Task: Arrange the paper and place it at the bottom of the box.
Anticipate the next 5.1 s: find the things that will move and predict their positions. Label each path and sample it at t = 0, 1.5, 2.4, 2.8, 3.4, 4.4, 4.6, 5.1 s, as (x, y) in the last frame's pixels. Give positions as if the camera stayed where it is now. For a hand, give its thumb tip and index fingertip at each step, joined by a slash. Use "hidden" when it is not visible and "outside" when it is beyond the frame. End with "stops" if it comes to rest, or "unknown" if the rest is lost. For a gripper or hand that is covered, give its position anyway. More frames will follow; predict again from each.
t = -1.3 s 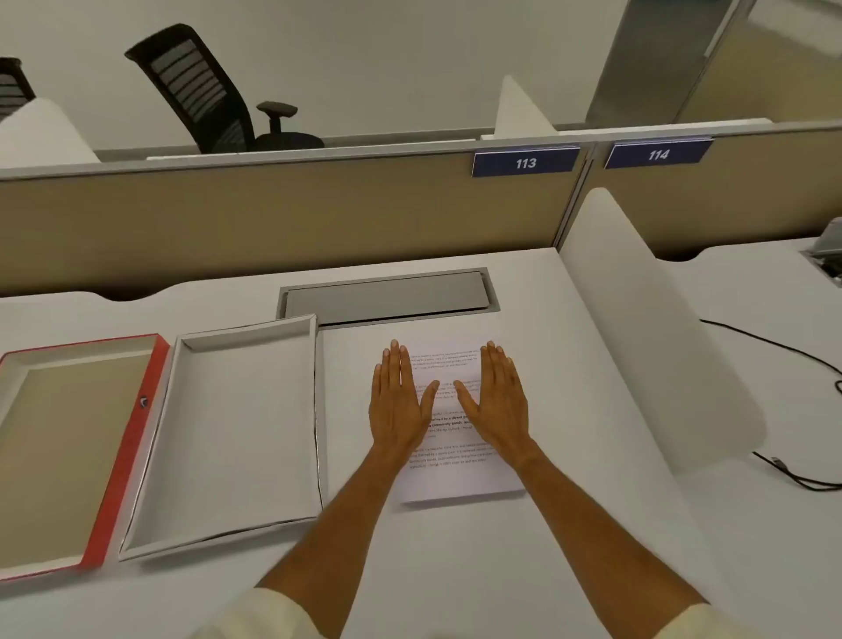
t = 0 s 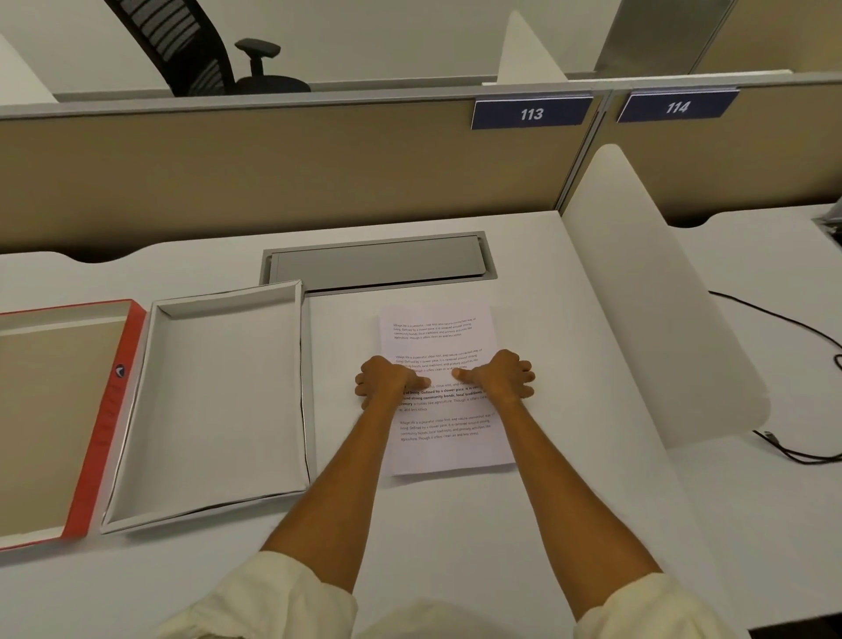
stack of printed paper: (442, 386) (452, 340) (456, 344) (453, 350) (454, 347) (420, 362) (396, 373) (293, 389)
left hand: (428, 380)/(385, 373) (434, 337)/(394, 326) (428, 354)/(394, 337) (427, 353)/(384, 326) (431, 352)/(386, 326) (403, 347)/(371, 339) (381, 360)/(349, 351) (282, 374)/(253, 370)
right hand: (455, 371)/(499, 366) (465, 330)/(514, 320) (465, 351)/(519, 338) (465, 358)/(521, 332) (462, 354)/(519, 332) (429, 347)/(476, 331) (404, 357)/(451, 336) (308, 370)/(356, 343)

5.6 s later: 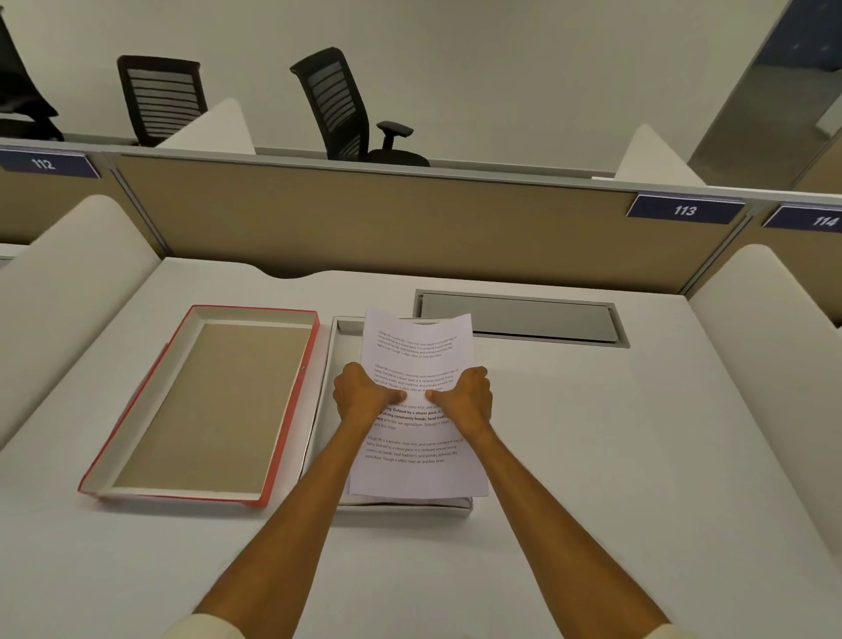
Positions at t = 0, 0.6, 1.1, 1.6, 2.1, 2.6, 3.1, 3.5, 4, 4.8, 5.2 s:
stack of printed paper: (417, 404) (391, 403) stops
left hand: (405, 393)/(379, 384) (378, 393)/(356, 382) (372, 393)/(353, 385) (372, 397)/(350, 386) (372, 399)/(347, 386) (370, 402)/(341, 390) (372, 402)/(343, 385) (389, 424)/(386, 431) (396, 438)/(391, 433) (395, 442)/(387, 443) (387, 440)/(389, 443)
right hand: (424, 391)/(463, 375) (409, 408)/(424, 391) (415, 401)/(419, 393) (418, 400)/(422, 392) (423, 409)/(437, 390) (426, 411)/(439, 394) (425, 410)/(437, 396) (406, 354)/(414, 331) (399, 338)/(395, 330) (389, 335)/(390, 340) (390, 334)/(395, 344)

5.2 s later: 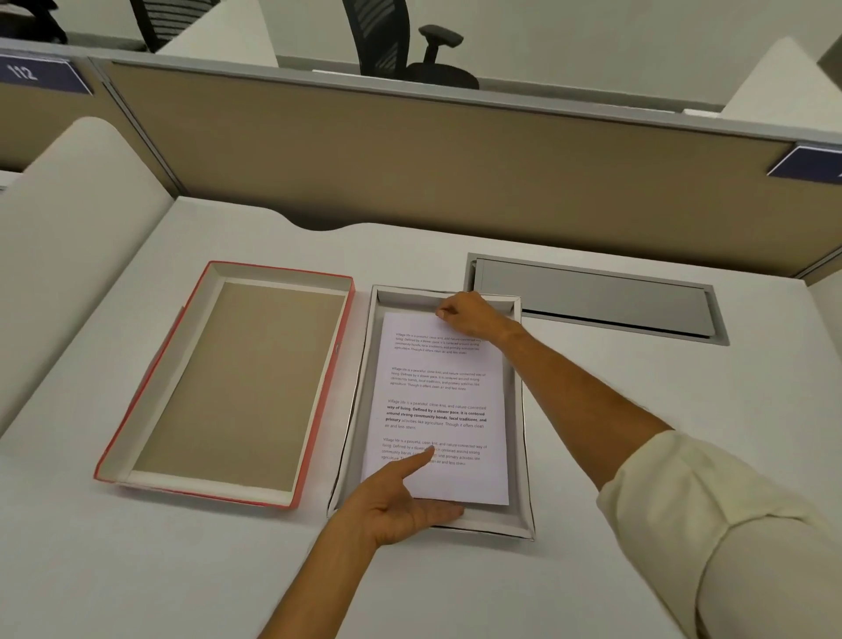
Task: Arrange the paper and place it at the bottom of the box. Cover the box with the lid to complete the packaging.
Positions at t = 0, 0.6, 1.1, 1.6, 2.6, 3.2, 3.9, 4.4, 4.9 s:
red box lid: (239, 382) (239, 382) (243, 382) (216, 379) (277, 360) (347, 376) (439, 391) (439, 400) (440, 400)
left hand: (445, 461)/(444, 456) (228, 383)/(211, 367) (120, 453)/(118, 440) (71, 439)/(59, 425) (139, 395)/(187, 372) (256, 390)/(284, 382) (355, 386)/(344, 355) (357, 394)/(345, 362) (358, 393)/(346, 363)
right hand: (444, 313)/(448, 323) (336, 384)/(351, 353) (301, 445)/(303, 412) (319, 422)/(312, 420) (249, 348)/(263, 327) (431, 368)/(417, 359) (536, 403)/(529, 397) (531, 411)/(521, 410) (531, 413)/(533, 401)

